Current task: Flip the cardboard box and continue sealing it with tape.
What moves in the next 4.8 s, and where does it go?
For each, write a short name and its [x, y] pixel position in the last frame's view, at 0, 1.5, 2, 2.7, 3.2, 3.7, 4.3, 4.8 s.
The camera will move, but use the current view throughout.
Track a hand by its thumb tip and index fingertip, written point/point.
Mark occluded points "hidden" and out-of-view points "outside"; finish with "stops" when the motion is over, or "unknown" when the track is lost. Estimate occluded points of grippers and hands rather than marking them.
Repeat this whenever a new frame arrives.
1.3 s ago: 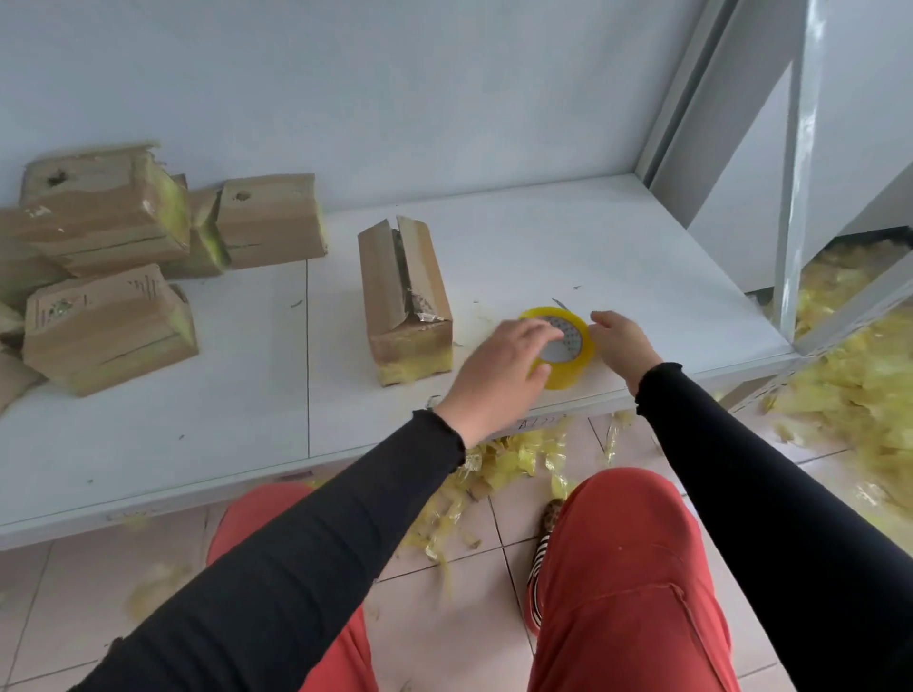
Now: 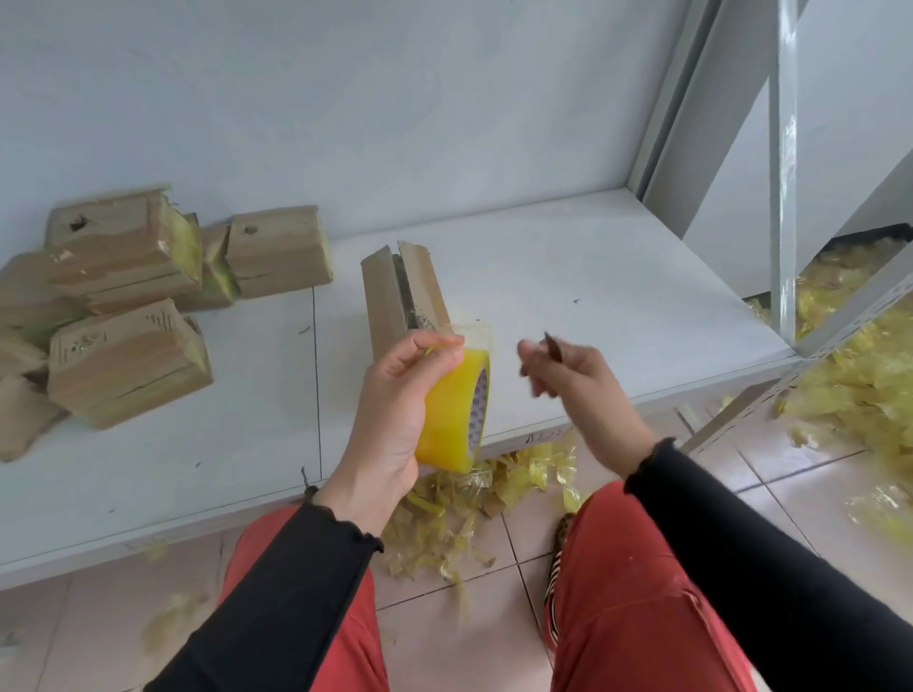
narrow brown cardboard box: [405, 300] [405, 300] [405, 300] [405, 300] [406, 316] [409, 314] [406, 322] [411, 311]
yellow tape roll: [454, 408] [440, 434] [436, 377] [424, 397] [424, 396] [426, 398] [433, 431] [440, 417]
small utility knife: [553, 351] [491, 395] [481, 353] [454, 393] [454, 396] [456, 397] [458, 409] [466, 381]
left hand: [462, 348]/[463, 347] [360, 172]/[363, 189] [390, 218]/[387, 245] [392, 242]/[393, 258] [385, 297]/[385, 291] [413, 242]/[397, 224] [466, 310]/[430, 264] [403, 342]/[389, 289]
right hand: [519, 342]/[529, 388] [462, 400]/[437, 426] [453, 363]/[428, 365] [428, 376]/[426, 400] [426, 377]/[428, 400] [431, 382]/[430, 401] [439, 401]/[456, 433] [437, 373]/[438, 398]

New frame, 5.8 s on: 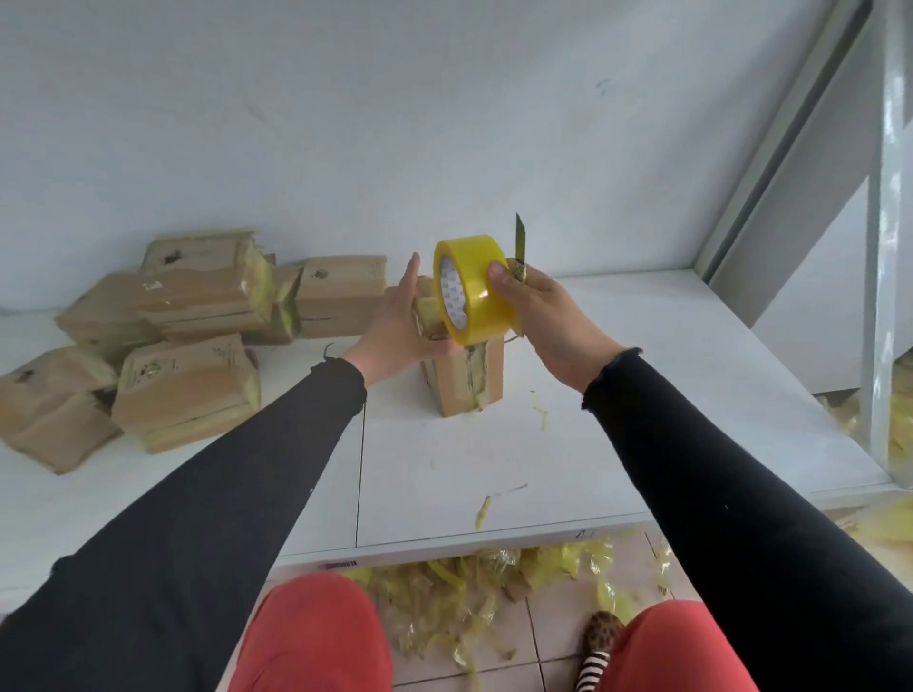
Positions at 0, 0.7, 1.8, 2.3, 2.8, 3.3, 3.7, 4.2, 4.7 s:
narrow brown cardboard box: [461, 360] [460, 356] [462, 412] [483, 407] [480, 364] stops
yellow tape roll: [472, 290] [512, 368] [500, 399] [537, 510] [486, 462] [479, 498] [475, 502] [471, 498] [470, 492]
small utility knife: [519, 260] [574, 328] [554, 371] [564, 478] [527, 444] [510, 462] [516, 473] hidden hidden
left hand: [459, 347]/[414, 257] [462, 319]/[450, 318] [454, 415]/[466, 358] [463, 398]/[475, 343] [551, 405]/[510, 322] [541, 392]/[516, 321] [480, 422]/[455, 408] [483, 441]/[482, 448] [485, 437]/[479, 442]
right hand: [494, 267]/[471, 281] [543, 328]/[524, 361] [534, 372]/[530, 410] [545, 473]/[573, 509] [495, 441]/[479, 434] [490, 461]/[474, 480] [487, 463]/[466, 474] [506, 419]/[525, 432] [542, 421]/[563, 437]

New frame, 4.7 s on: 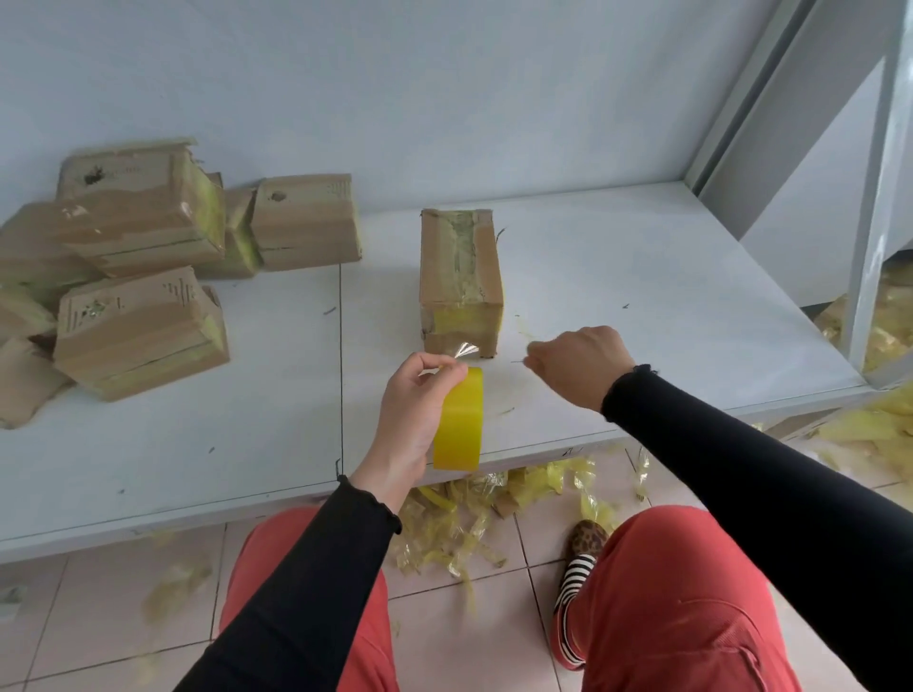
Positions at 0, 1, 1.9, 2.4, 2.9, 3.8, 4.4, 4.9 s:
narrow brown cardboard box: [461, 282] [461, 282] [461, 282] [459, 279] [453, 312] [452, 316] [411, 323] [435, 347]
yellow tape roll: [456, 418] [511, 432] [601, 375] stops
small utility knife: hidden [531, 350] [605, 345] [635, 343] stops
left hand: [470, 362]/[464, 368] [540, 405]/[537, 378] [468, 294]/[481, 278] [456, 322]/[459, 268] [499, 332]/[491, 294] [397, 289]/[420, 294] [371, 191]/[361, 227] [348, 269]/[352, 281]
right hand: [529, 344]/[550, 359] [541, 354]/[530, 365] [555, 299]/[550, 278] [475, 324]/[479, 299] [540, 297]/[511, 282] [497, 287]/[530, 269] [486, 285]/[522, 286] [502, 325]/[494, 341]

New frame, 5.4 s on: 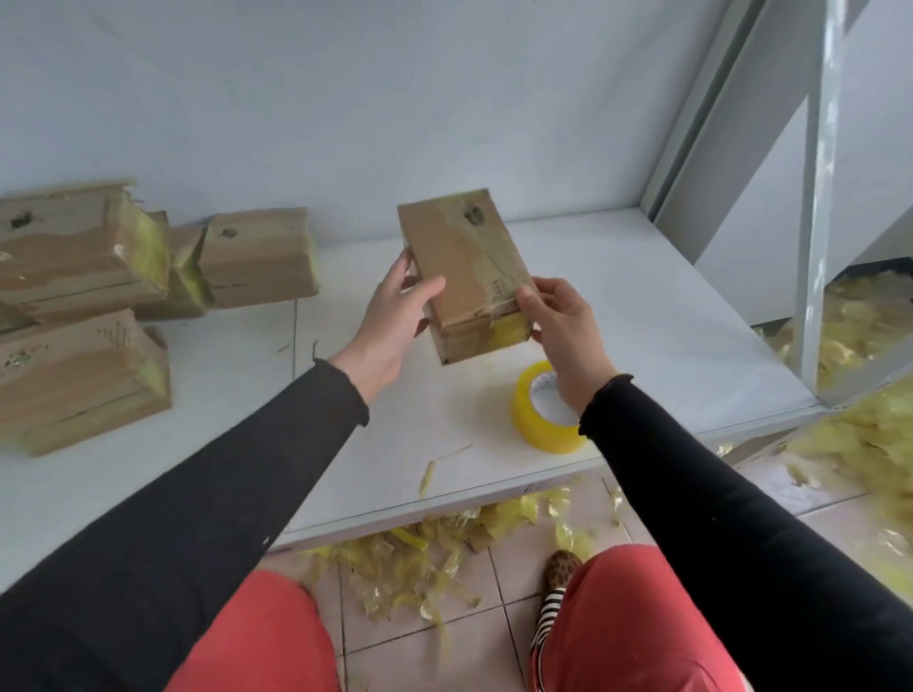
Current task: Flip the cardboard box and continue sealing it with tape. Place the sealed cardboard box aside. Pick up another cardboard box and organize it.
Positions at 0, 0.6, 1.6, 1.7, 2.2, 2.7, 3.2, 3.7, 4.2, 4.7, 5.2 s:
narrow brown cardboard box: [466, 274] [620, 225] [621, 211] stops
brown cardboard box with a torn hole: [78, 254] [78, 254] [78, 254] [78, 254] [78, 254] [267, 279] [406, 390] [397, 388] [396, 387] [382, 378] [393, 376]
left hand: [441, 277]/[433, 245] [613, 227]/[606, 219] [386, 304]/[383, 280] [329, 312]/[327, 287] [12, 265]/outside [204, 283]/[178, 263] [355, 360]/[336, 331] [378, 387]/[333, 345] [376, 391]/[335, 347] [354, 390]/[354, 353] [355, 396]/[348, 349]
right hand: [519, 290]/[517, 290] [668, 218]/[665, 227] [458, 282]/[451, 269] [405, 284]/[399, 271] [142, 272]/[153, 229] [286, 329]/[305, 317] [444, 441]/[453, 430] [442, 363]/[452, 341] [450, 343]/[422, 345] [417, 352]/[384, 333] [445, 375]/[421, 323]

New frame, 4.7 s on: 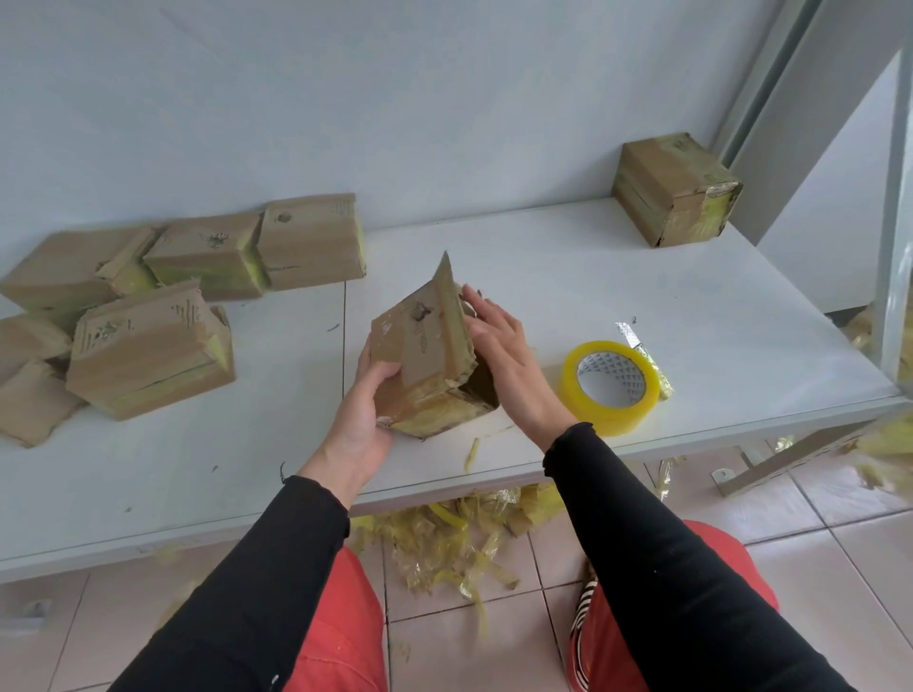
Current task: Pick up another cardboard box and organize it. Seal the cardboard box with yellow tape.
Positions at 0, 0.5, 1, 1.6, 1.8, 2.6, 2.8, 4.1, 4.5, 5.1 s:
yellow tape roll: [609, 387] [609, 387] [609, 387] [609, 387] [609, 387] [609, 387] [609, 387] [592, 375] [566, 422] [442, 370]
small utility knife: [645, 357] [645, 357] [645, 357] [645, 357] [645, 357] [645, 357] [645, 357] [634, 341] [583, 352] [565, 316]
brown cardboard box with a torn hole: [431, 354] [441, 354] [443, 359] [446, 361] [439, 359] [432, 362] [429, 361] [445, 401] stops
left hand: [403, 365]/[403, 330] [404, 371]/[398, 326] [418, 365]/[396, 322] [436, 325]/[394, 314] [449, 327]/[410, 315] [438, 309]/[400, 317] [431, 307]/[399, 313] [671, 393]/[588, 329] [612, 394]/[597, 365] [453, 335]/[448, 307]
right hand: [466, 327]/[434, 307] [491, 354]/[468, 302] [472, 326]/[503, 282] [477, 337]/[480, 312] [463, 329]/[468, 311] [453, 316]/[464, 327] [464, 329]/[456, 322] [646, 355]/[647, 373] [595, 355]/[587, 359] [572, 332]/[551, 348]

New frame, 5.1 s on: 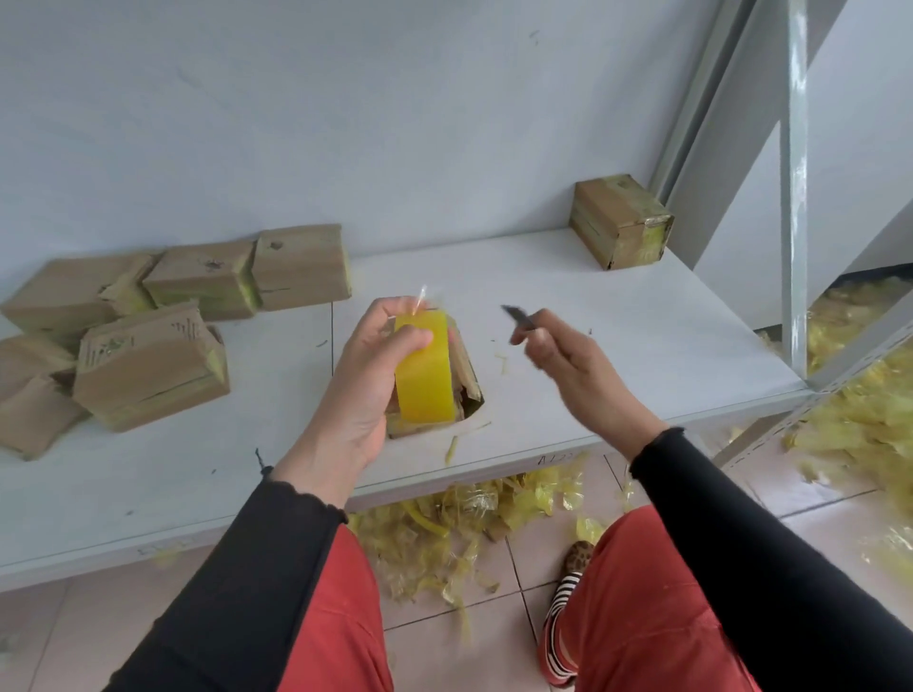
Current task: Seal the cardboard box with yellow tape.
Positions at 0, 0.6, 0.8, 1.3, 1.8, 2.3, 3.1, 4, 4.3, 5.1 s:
yellow tape roll: [425, 367] [450, 362] [442, 363] [454, 389] [466, 406] [463, 461] [461, 446] [435, 384] [430, 395] [430, 423]
small utility knife: [525, 321] [492, 371] [531, 367] [485, 435] [498, 397] [485, 420] [471, 390] [469, 350] [460, 386] [477, 379]
brown cardboard box with a torn hole: [445, 382] [445, 382] [445, 382] [445, 382] [445, 382] [445, 382] [426, 363] [417, 319] stops
left hand: [434, 333]/[430, 312] [452, 334]/[451, 304] [443, 338]/[437, 312] [449, 328]/[443, 331] [446, 312]/[446, 316] [426, 277]/[420, 280] [433, 323]/[418, 334] [463, 298]/[430, 270] [478, 311]/[435, 272] [414, 367]/[410, 381]
right hand: [530, 331]/[514, 346] [468, 364]/[464, 378] [495, 353]/[523, 394] [447, 447]/[466, 438] [468, 409]/[464, 443] [469, 434]/[478, 391] [451, 408]/[442, 399] [451, 350]/[455, 336] [445, 390]/[437, 411] [461, 383]/[446, 401]

